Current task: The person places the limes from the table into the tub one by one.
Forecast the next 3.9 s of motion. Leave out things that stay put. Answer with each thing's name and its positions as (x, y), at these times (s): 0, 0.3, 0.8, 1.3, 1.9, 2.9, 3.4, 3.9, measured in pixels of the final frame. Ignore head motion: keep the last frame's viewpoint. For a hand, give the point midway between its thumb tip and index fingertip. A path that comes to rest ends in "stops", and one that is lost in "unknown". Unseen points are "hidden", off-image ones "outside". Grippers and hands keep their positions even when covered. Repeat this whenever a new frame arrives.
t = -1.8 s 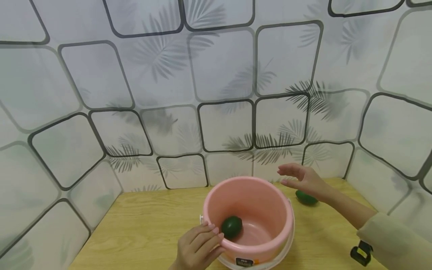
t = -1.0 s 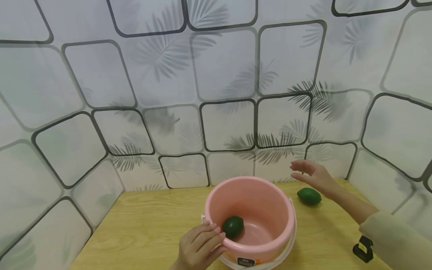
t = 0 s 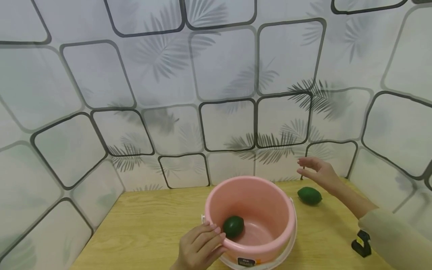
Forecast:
right hand: (297, 165) (298, 165) (300, 167) (302, 172) (302, 178) (304, 184) (303, 187) (300, 192)

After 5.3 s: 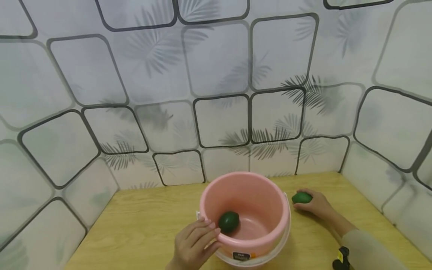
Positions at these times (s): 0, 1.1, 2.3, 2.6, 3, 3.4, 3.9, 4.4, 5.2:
green lime: (302, 199) (305, 216) (308, 213) (307, 213) (307, 211) (309, 209) (311, 204) (314, 198) (315, 192)
right hand: (295, 199) (298, 216) (300, 213) (299, 213) (299, 211) (301, 209) (303, 205) (305, 198) (305, 193)

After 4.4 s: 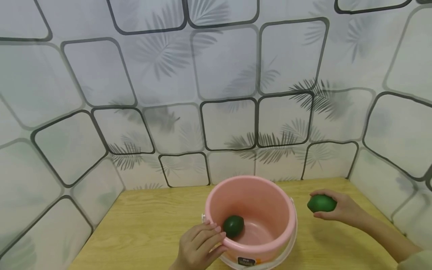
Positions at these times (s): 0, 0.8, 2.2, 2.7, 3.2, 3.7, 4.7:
green lime: (322, 204) (323, 198) (318, 186) (306, 183) (295, 184) (282, 190) (265, 195)
right hand: (312, 204) (312, 199) (307, 186) (296, 184) (284, 186) (274, 191) (258, 199)

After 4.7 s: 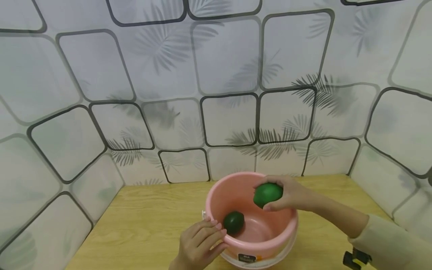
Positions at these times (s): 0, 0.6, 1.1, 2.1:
green lime: (269, 195) (265, 231) stops
right hand: (259, 197) (263, 191) (264, 190) (274, 192)

